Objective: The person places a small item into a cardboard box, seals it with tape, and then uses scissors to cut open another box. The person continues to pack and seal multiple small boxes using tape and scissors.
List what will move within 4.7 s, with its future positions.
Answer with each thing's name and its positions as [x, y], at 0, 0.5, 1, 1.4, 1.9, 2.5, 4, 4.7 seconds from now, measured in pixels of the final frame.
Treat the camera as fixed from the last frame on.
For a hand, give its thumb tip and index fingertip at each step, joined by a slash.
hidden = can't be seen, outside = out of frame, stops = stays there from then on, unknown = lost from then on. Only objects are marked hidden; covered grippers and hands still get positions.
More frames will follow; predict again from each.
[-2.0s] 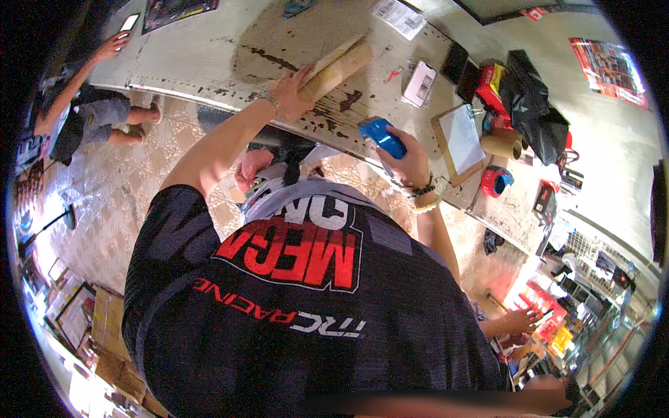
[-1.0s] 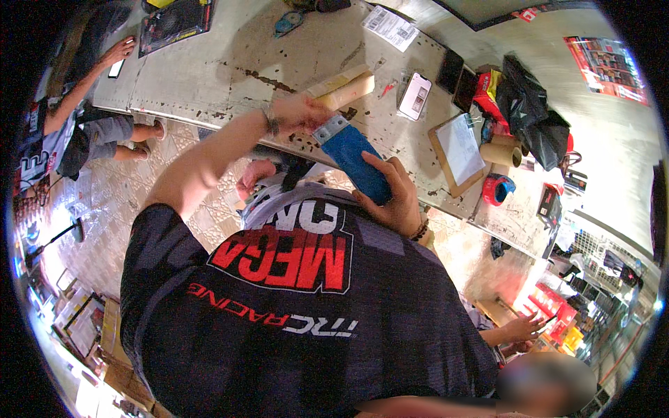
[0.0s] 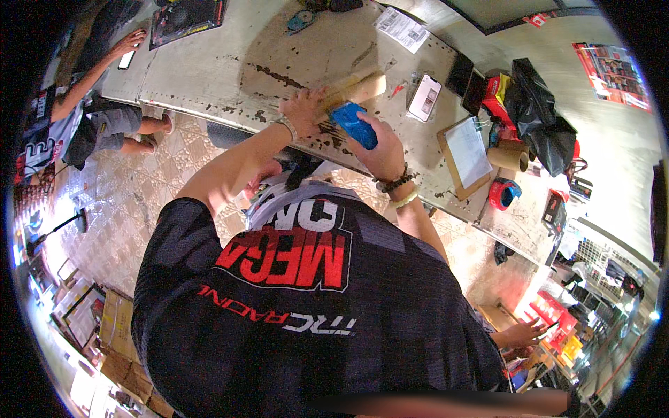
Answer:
cardboard-wrapped can package: [343, 96] [331, 89] [339, 93] [345, 95] [345, 95] [345, 95] [357, 88] [330, 102]
blue tape dispenser: [353, 124] [347, 123] [366, 129] [375, 160] [383, 140] [384, 128] [378, 117] [346, 180]
left hand: [318, 131]/[324, 90] [306, 115]/[311, 76] [316, 118]/[319, 84] [356, 123]/[358, 112] [363, 90]/[365, 94] [359, 71]/[354, 51] [349, 103]/[363, 67] [332, 131]/[340, 144]
right hand: [352, 141]/[364, 117] [342, 137]/[352, 116] [362, 143]/[373, 120] [379, 189]/[386, 155] [382, 173]/[398, 137] [379, 146]/[394, 126] [372, 130]/[384, 112] [346, 208]/[354, 176]

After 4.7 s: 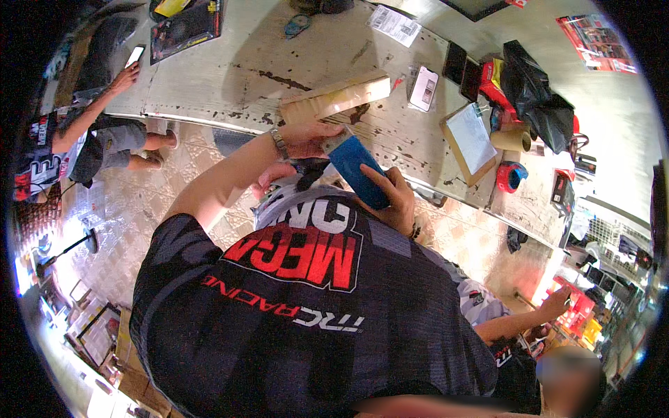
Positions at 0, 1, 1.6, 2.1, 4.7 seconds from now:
cardboard-wrapped can package: [334, 98] [340, 107] [341, 99] [335, 90] [338, 75]
blue tape dispenser: [358, 169] [340, 148] [336, 138] [342, 142] [445, 154]
left hand: [338, 125]/[347, 137] [307, 96]/[303, 84] [309, 133]/[312, 96] [306, 118]/[303, 91] [327, 104]/[314, 66]
right hand: [359, 197]/[365, 164] [335, 173]/[348, 147] [335, 158]/[347, 130] [338, 159]/[346, 137] [403, 122]/[424, 103]

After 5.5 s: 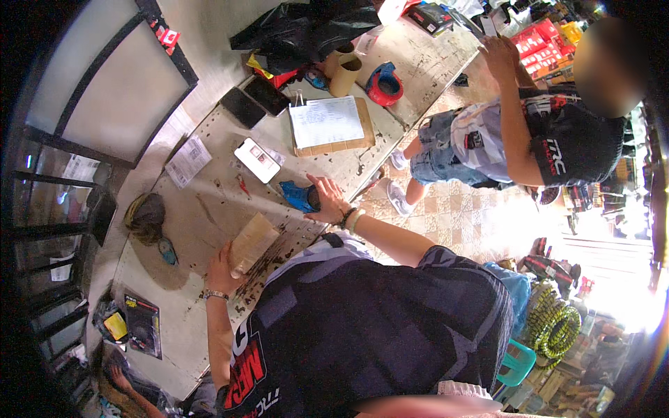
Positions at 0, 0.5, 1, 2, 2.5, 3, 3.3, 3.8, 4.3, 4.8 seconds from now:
cardboard-wrapped can package: [252, 245] [240, 260] [240, 260] [240, 260] [240, 260] [226, 249] [161, 254] [139, 273] [131, 270] [117, 302]
large silver scissors: hidden hidden hidden [191, 159] [209, 143] [251, 184] [224, 206] [198, 274] [187, 275] [191, 286]
olive green cloth: [145, 217] [145, 218] [129, 237] [103, 251] [126, 249] stops
white shipping label: [188, 161] [188, 161] [188, 161] [180, 187] stops
left hand: [242, 276]/[226, 243] [165, 228]/[143, 227] [130, 277]/[128, 279] [103, 268]/[101, 272] [250, 266]/[270, 277] [213, 250]/[224, 248] [142, 284]/[145, 254] [124, 302]/[120, 271] [117, 305]/[114, 275] [107, 339]/[94, 294]
right hand: [308, 214]/[309, 173] [265, 194]/[261, 165] [193, 192]/[177, 171] [202, 155]/[191, 149] [221, 148]/[228, 136] [258, 202]/[256, 194] [254, 214]/[239, 226] [229, 276]/[204, 280] [208, 270]/[213, 285] [209, 274]/[230, 289]

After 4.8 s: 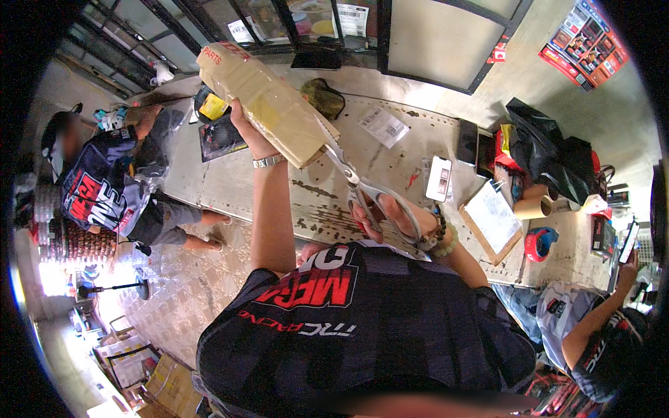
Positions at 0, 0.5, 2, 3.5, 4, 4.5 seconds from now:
cardboard-wrapped can package: [269, 104] [263, 97] [244, 105] [253, 84] [280, 81] [284, 106]
large silver scissors: [358, 184] [354, 193] [329, 164] [350, 188] [363, 187] [366, 182]
left hand: [228, 104]/[262, 76] [227, 106]/[264, 70] [217, 119]/[249, 68] [222, 95]/[251, 61] [273, 80]/[258, 68] [251, 98]/[267, 80]
right hand: [396, 203]/[363, 219] [357, 207]/[369, 232] [378, 163]/[337, 215] [357, 204]/[365, 221] [361, 204]/[365, 203] [385, 199]/[362, 214]

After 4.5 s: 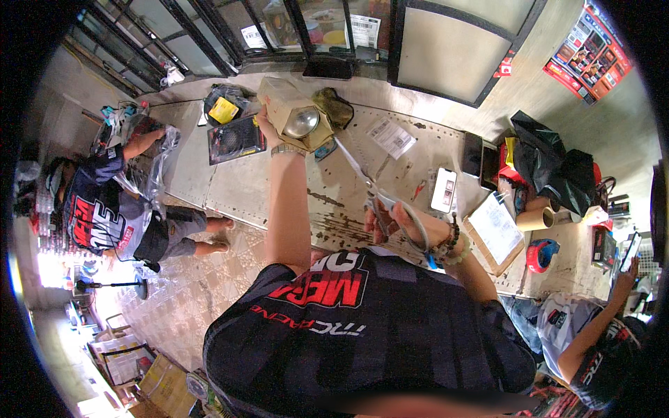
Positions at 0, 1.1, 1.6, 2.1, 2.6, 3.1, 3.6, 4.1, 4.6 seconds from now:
cardboard-wrapped can package: [294, 113] [264, 108] [300, 110] [328, 162] [372, 197] [372, 204] [347, 207] [378, 195] [380, 181]
large silver scissors: [376, 191] [343, 189] [376, 198] [408, 221] [404, 230] stops
left hand: [262, 104]/[278, 87] [229, 116]/[262, 79] [278, 108]/[296, 95] [312, 141]/[329, 140] [353, 188]/[371, 199] [357, 212]/[360, 190] [350, 207]/[351, 192] [371, 216]/[366, 176] [380, 197]/[378, 179]
right hand: [393, 209]/[368, 223] [362, 194]/[359, 226] [390, 198]/[397, 229] [407, 229]/[416, 226] [389, 180]/[373, 180] [390, 183]/[366, 185] [368, 199]/[354, 190] [398, 171]/[385, 179] [403, 162]/[396, 162]

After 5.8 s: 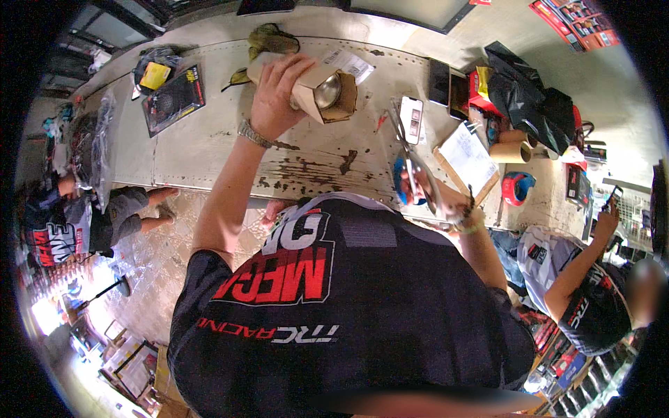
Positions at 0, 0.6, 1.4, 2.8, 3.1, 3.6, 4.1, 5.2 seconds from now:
cardboard-wrapped can package: [306, 88] [305, 77] [296, 72] [326, 134] [330, 140] [307, 134] [312, 131] [337, 138]
large silver scissors: [410, 159] [391, 161] [396, 160] [371, 172] stops
left hand: [311, 105]/[313, 62] [305, 94]/[330, 56] [293, 89]/[323, 51] [335, 165]/[335, 119] [335, 170]/[332, 118] [305, 142]/[301, 119] [319, 127]/[324, 115] [331, 131]/[340, 116]
right hand: [415, 178]/[402, 177] [380, 170]/[389, 178] [384, 169]/[403, 178] [352, 146]/[349, 111] [327, 136]/[331, 118] [326, 126]/[331, 118] [327, 129]/[328, 110] [334, 127]/[324, 113]

